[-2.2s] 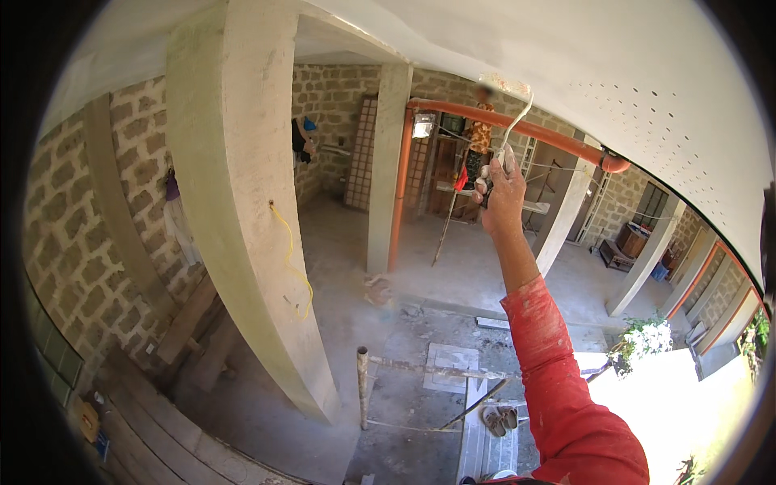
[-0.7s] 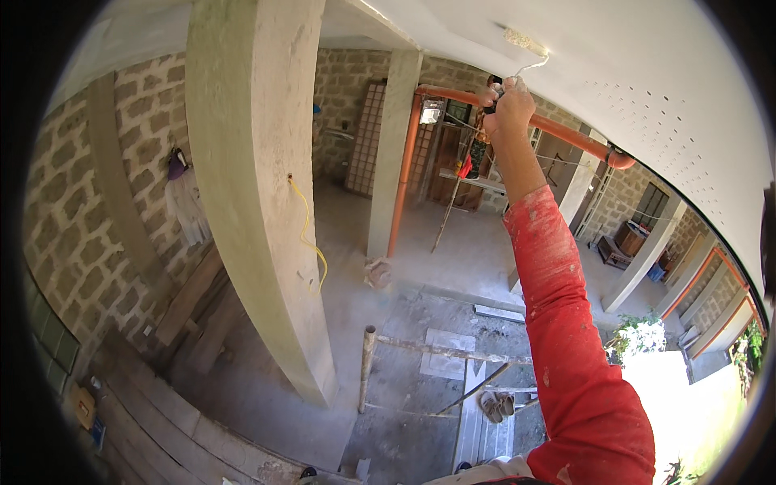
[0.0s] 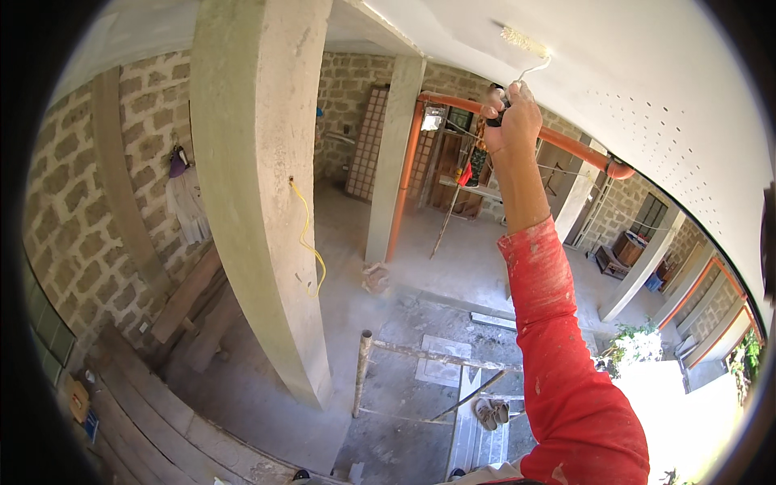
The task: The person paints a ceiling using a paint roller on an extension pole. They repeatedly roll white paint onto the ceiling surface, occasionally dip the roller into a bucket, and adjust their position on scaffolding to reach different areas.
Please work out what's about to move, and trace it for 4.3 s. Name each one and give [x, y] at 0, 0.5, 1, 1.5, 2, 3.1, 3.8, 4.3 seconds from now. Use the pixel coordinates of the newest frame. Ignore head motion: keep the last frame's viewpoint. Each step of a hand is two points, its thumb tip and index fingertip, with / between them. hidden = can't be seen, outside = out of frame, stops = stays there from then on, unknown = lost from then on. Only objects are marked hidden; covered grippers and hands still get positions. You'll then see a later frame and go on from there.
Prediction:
small paint roller: [525, 42] [531, 23] [528, 51] [524, 70] [506, 60] [519, 39] [553, 318] [582, 408]
left hand: outside outside [299, 483]/[293, 481] [304, 484]/[298, 484] [309, 483]/[306, 484] [316, 484]/outside outside [402, 367]/[395, 384]
right hand: [513, 86]/[512, 84] [516, 92]/[510, 88] [506, 86]/[505, 87] [518, 85]/[516, 84] [497, 76]/[498, 76] [498, 103]/[495, 96] [521, 383]/[522, 383] [550, 447]/[547, 451]

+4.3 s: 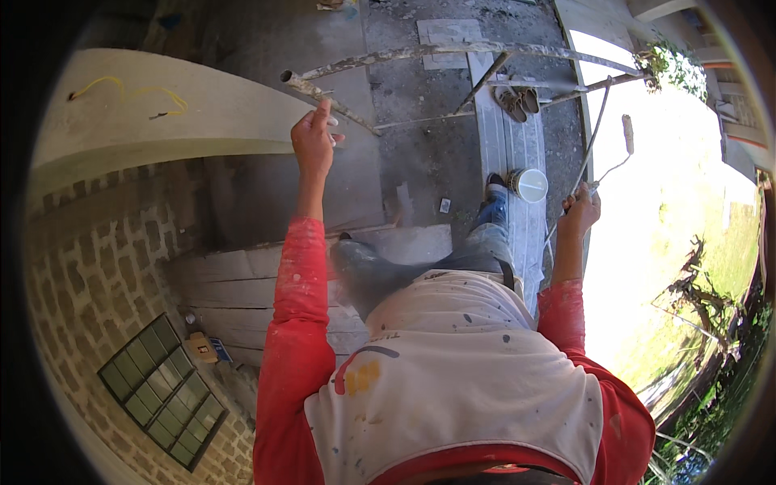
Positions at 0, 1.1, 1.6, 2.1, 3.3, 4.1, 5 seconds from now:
small paint roller: [628, 135] [525, 187] [525, 190] [525, 188] [525, 192] [538, 181] outside
left hand: [326, 103]/[333, 127] [321, 40]/[314, 51] [312, 40]/[306, 39] [309, 42]/[303, 42] [315, 40]/[312, 44] [334, 46]/[329, 50] [376, 226]/[375, 223]
right hand: [586, 183]/[582, 186] [537, 191]/[538, 192] [540, 190]/[541, 191] [538, 189]/[538, 190] [535, 187]/[536, 190] [552, 199]/[553, 200] [457, 36]/[454, 38]

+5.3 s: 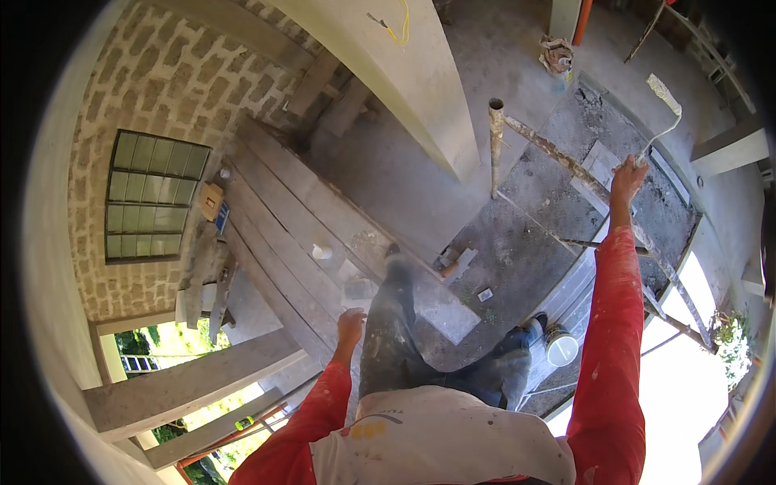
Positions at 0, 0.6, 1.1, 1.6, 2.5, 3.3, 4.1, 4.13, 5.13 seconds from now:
small paint roller: [664, 95] [632, 160] [674, 147] [636, 190] [641, 133] hidden hidden hidden hidden
left hand: [363, 313]/[365, 310] [506, 125]/[503, 100] [532, 138]/[526, 129] [513, 142]/[509, 129] [511, 119]/[517, 99] unknown
right hand: [630, 154]/[633, 159] [625, 170]/[635, 179] [637, 182]/[644, 192] [623, 195]/[635, 188] [627, 196]/[638, 195] [640, 27]/[649, 28] unknown

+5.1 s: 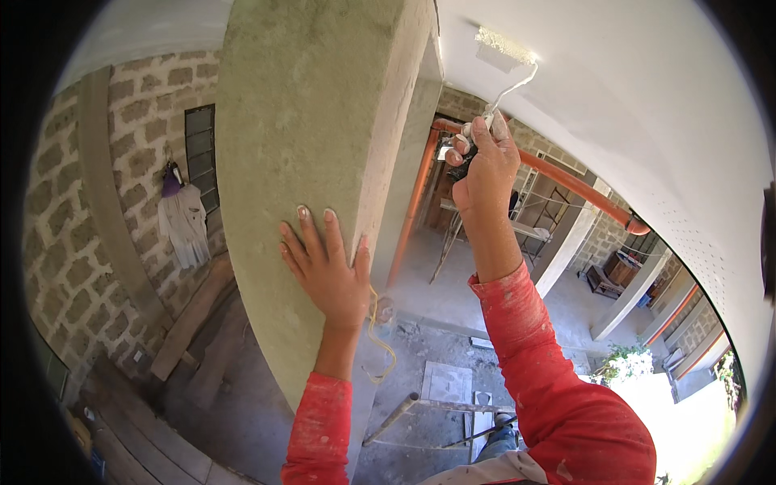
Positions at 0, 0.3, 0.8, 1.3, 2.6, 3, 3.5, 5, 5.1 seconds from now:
small paint roller: [507, 47] [508, 51] [496, 76] [494, 81] [484, 67] [476, 71] [475, 49] [462, 62] [458, 62]
left hand: [362, 241]/[325, 211] [365, 239]/[329, 211] [360, 245]/[324, 214] [353, 248]/[318, 217] [367, 252]/[334, 225] [360, 249]/[325, 220] [363, 246]/[332, 218] stops
right hand: [478, 120]/[479, 109] [476, 118]/[477, 113] [473, 102]/[478, 103] [477, 104]/[480, 104] [463, 93]/[465, 95] [462, 86]/[463, 88] [459, 90]/[461, 87] [448, 80]/[450, 80] [449, 80]/[450, 80]

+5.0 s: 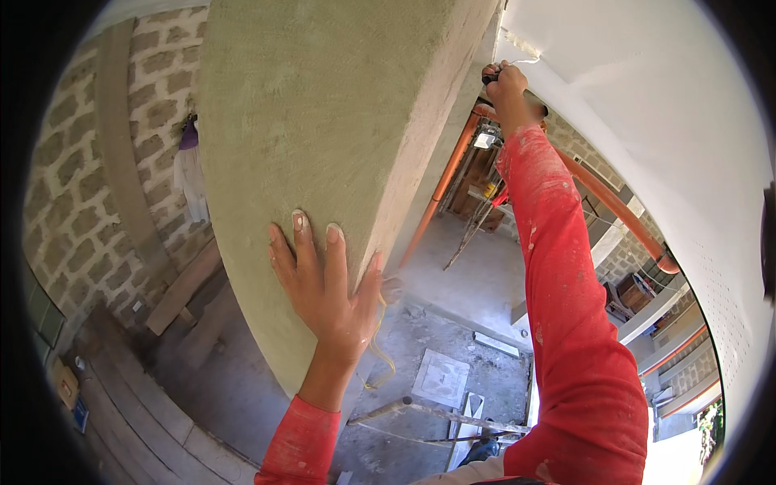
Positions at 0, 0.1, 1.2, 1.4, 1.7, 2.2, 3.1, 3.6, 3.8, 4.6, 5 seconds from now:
small paint roller: [521, 45] [517, 44] outside outside [545, 22] [522, 42] [557, 7] [621, 2] [581, 33] [536, 56] [532, 49]
right hand: [503, 62]/[504, 63] [504, 62]/[505, 63] [556, 67]/[556, 69] [553, 77]/[553, 79] [517, 68]/[519, 67] [500, 61]/[503, 62] [539, 68]/[538, 66] [564, 105]/[566, 98] [538, 90]/[539, 91] [512, 74]/[515, 74] [510, 72]/[513, 73]

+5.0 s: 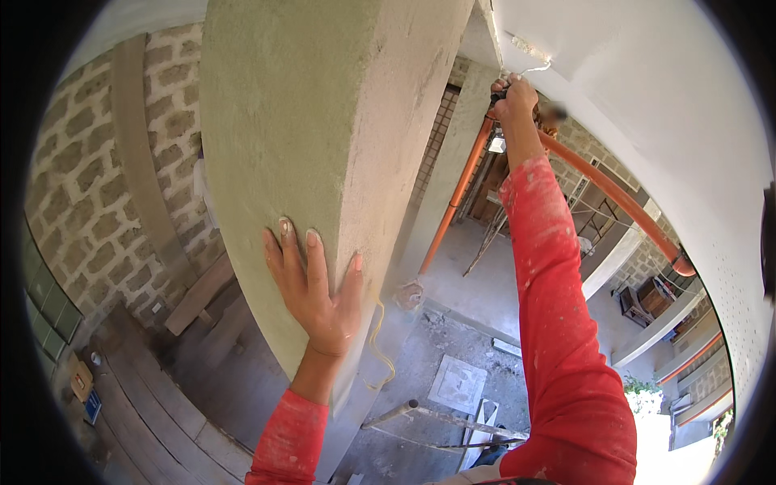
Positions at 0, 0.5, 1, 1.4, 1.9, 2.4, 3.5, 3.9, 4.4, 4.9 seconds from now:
small paint roller: [531, 50] outside outside [624, 16] [580, 53] [567, 78] [687, 56] [620, 76] [587, 90] [588, 91]
left hand: [356, 261]/[315, 229] [364, 252]/[329, 219] [363, 250]/[327, 216] [367, 249]/[330, 216] [362, 253]/[324, 222] [353, 258]/[311, 227] unknown
right hand: [511, 74]/[514, 76] [532, 86]/[531, 86] [542, 117]/[540, 103] [565, 146]/[567, 115] [544, 110]/[543, 108] [545, 102]/[547, 101] [630, 223]/[627, 182] [584, 145]/[580, 141] [567, 118]/[567, 120] [570, 125]/[570, 126]

